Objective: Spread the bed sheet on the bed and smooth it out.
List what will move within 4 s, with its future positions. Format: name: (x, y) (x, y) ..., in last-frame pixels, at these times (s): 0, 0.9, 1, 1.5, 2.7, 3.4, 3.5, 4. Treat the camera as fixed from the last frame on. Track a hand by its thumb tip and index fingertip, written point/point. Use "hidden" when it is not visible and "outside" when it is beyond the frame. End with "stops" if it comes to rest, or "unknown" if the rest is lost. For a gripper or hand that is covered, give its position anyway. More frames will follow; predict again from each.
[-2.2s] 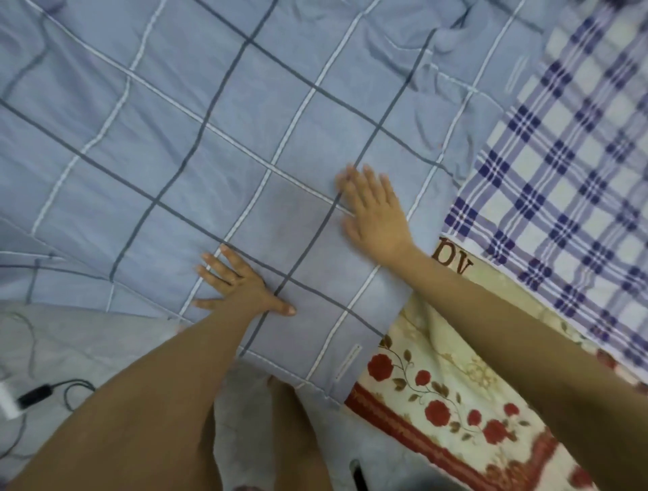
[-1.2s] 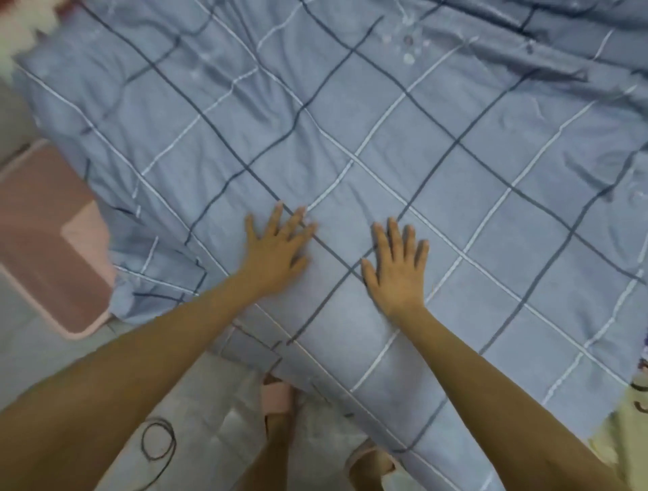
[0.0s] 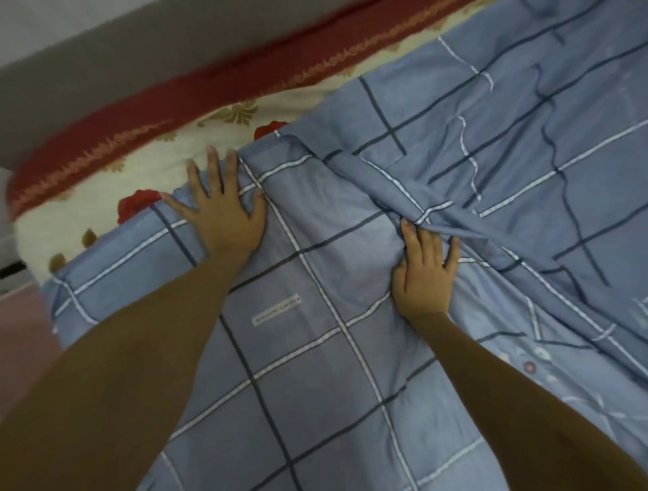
blue grid-patterned bed sheet: (375, 273) (377, 242) (371, 233) (353, 240) (342, 227) (341, 237) (340, 236) (342, 258)
left hand: (258, 185)/(230, 149) (256, 186)/(230, 150) (255, 185)/(228, 149) (257, 184)/(227, 154) (224, 152)/(221, 161) (220, 154)/(221, 160) (218, 154)/(221, 160) (228, 159)/(211, 149)
right hand: (405, 256)/(411, 217) (440, 99)/(445, 97) (426, 51)/(430, 55) (390, 72)/(397, 82) (398, 50)/(400, 57) (352, 80)/(351, 48) (336, 82)/(340, 49) (348, 188)/(349, 148)

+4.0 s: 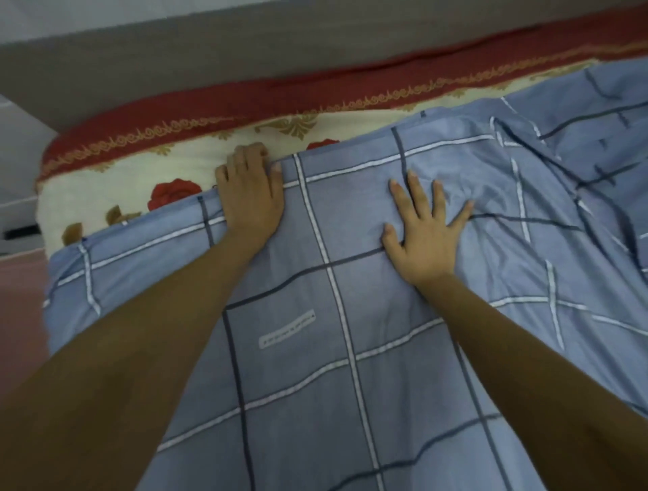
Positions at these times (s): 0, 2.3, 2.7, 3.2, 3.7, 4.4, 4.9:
blue grid-patterned bed sheet: (364, 294) (624, 290) outside outside (624, 310) (537, 271) (512, 261)
left hand: (272, 166)/(257, 154) (531, 298)/(410, 221) (458, 313)/(401, 258) (438, 171)/(426, 112) (395, 118)/(402, 114) (313, 157)/(304, 153) (298, 181)/(280, 138)
right hand: (386, 222)/(395, 183) (621, 280)/(622, 292) (590, 442)/(566, 422) (571, 460)/(542, 387) (539, 404)/(522, 375) (498, 350)/(493, 339) (484, 343)/(490, 315)

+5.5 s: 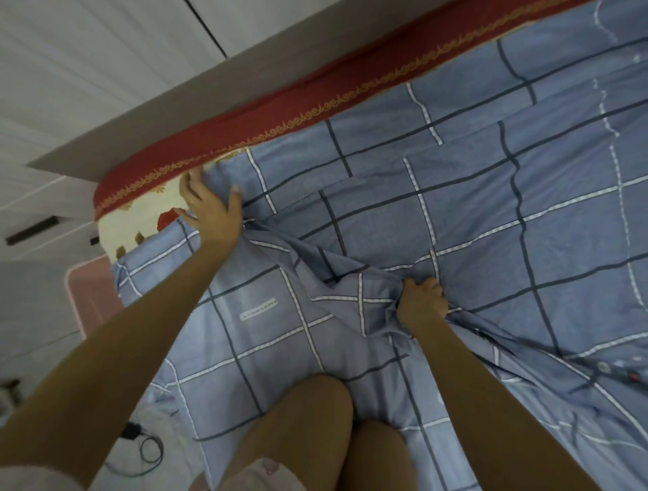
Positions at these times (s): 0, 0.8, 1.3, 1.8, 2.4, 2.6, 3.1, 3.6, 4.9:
blue grid-patterned bed sheet: (415, 243) (448, 263) (406, 237) (385, 237) (358, 241) (372, 235) (370, 272) (334, 301) (269, 301)
left hand: (233, 191)/(199, 175) (281, 204)/(276, 189) (239, 163)/(246, 165) (254, 169)/(249, 176) (254, 167)/(250, 175) (255, 168)/(250, 176) (259, 165)/(249, 154) (261, 173)/(258, 164) (177, 231)/(179, 227)
right hand: (402, 296)/(412, 279) (560, 83)/(535, 92) (494, 53)/(492, 49) (450, 82)/(453, 49) (335, 157)/(337, 128) (324, 199)/(330, 167) (284, 255)/(293, 227) (287, 256)/(297, 227) (246, 194)/(242, 178)

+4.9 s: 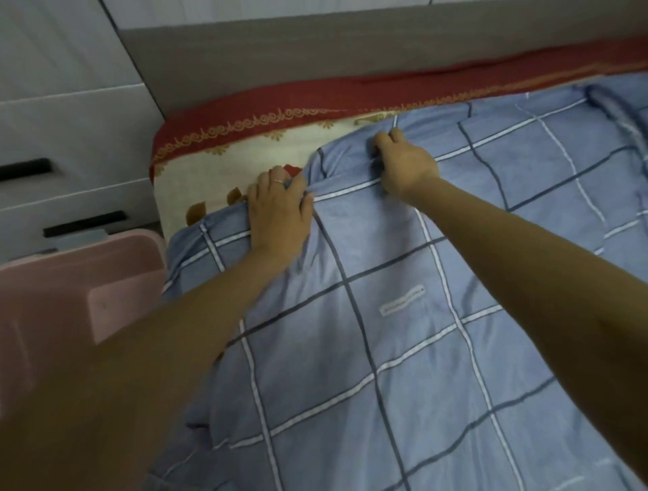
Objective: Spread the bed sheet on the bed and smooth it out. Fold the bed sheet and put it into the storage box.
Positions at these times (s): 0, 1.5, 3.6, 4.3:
blue grid-patterned bed sheet: (415, 294) (389, 284) hidden hidden
left hand: (303, 190)/(294, 190) (240, 166)/(233, 154) unknown
right hand: (391, 160)/(382, 143) (284, 252)/(293, 213) unknown

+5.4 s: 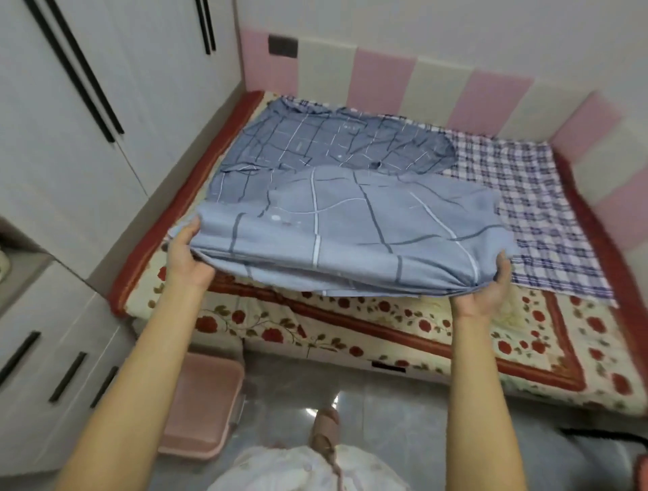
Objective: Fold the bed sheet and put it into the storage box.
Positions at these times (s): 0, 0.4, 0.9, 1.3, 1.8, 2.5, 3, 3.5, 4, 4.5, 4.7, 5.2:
blue grid-patterned bed sheet: (339, 192) (320, 222) (316, 242) (314, 255) (342, 186) (330, 128) (321, 209) (321, 241) (314, 267) (325, 226) (334, 207) (331, 198)
left hand: (209, 224)/(217, 213) (197, 327)/(201, 313) unknown
right hand: (490, 247)/(474, 232) (442, 328)/(463, 324) unknown

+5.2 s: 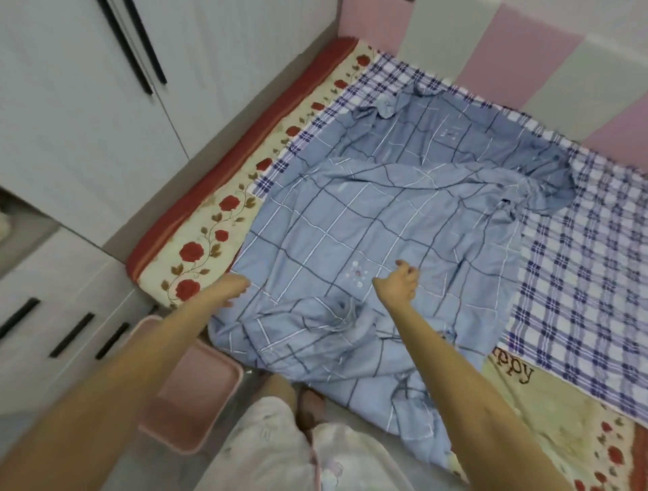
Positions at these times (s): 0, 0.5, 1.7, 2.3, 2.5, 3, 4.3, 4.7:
blue grid-patterned bed sheet: (395, 248) (348, 227) (346, 256) (301, 260) (290, 259) (296, 260) (304, 259) (301, 256)
left hand: (249, 283)/(248, 288) (231, 275)/(226, 270) (253, 283)/(243, 285) (200, 281)/(200, 288) (181, 280)/(179, 277) (191, 281)/(185, 281) (209, 251)/(206, 251) (203, 247)/(203, 252)
right hand: (374, 278)/(399, 265) (293, 275)/(294, 258) (281, 248)/(272, 243) (239, 230)/(236, 231) (224, 233)/(219, 229) (239, 223)/(234, 220) (259, 195)/(258, 195) (254, 197)/(255, 195)

